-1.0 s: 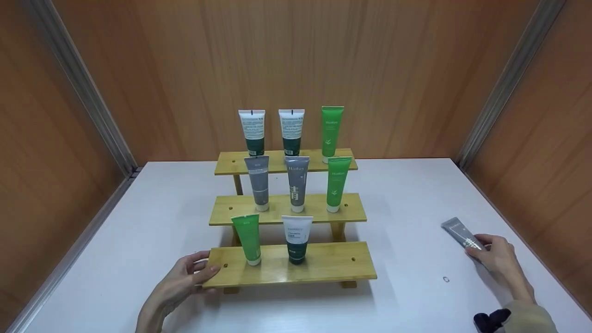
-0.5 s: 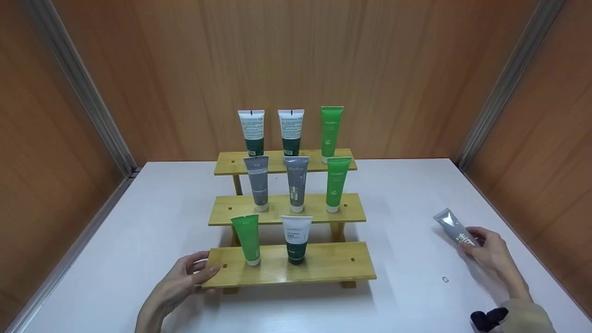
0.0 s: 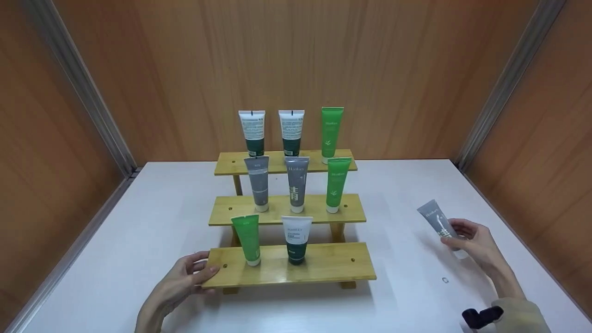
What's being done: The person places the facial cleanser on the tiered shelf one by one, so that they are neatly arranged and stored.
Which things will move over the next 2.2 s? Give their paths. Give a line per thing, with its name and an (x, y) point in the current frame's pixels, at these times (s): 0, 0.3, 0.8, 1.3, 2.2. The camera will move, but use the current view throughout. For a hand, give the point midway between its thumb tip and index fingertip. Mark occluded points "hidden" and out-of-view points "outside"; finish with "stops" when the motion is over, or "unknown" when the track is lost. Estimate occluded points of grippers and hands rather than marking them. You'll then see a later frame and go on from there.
gray facial cleanser tube: (441, 225) (430, 221) (408, 223) (384, 226) (347, 234)
right hand: (440, 230) (427, 227) (401, 229) (373, 231) (335, 230)

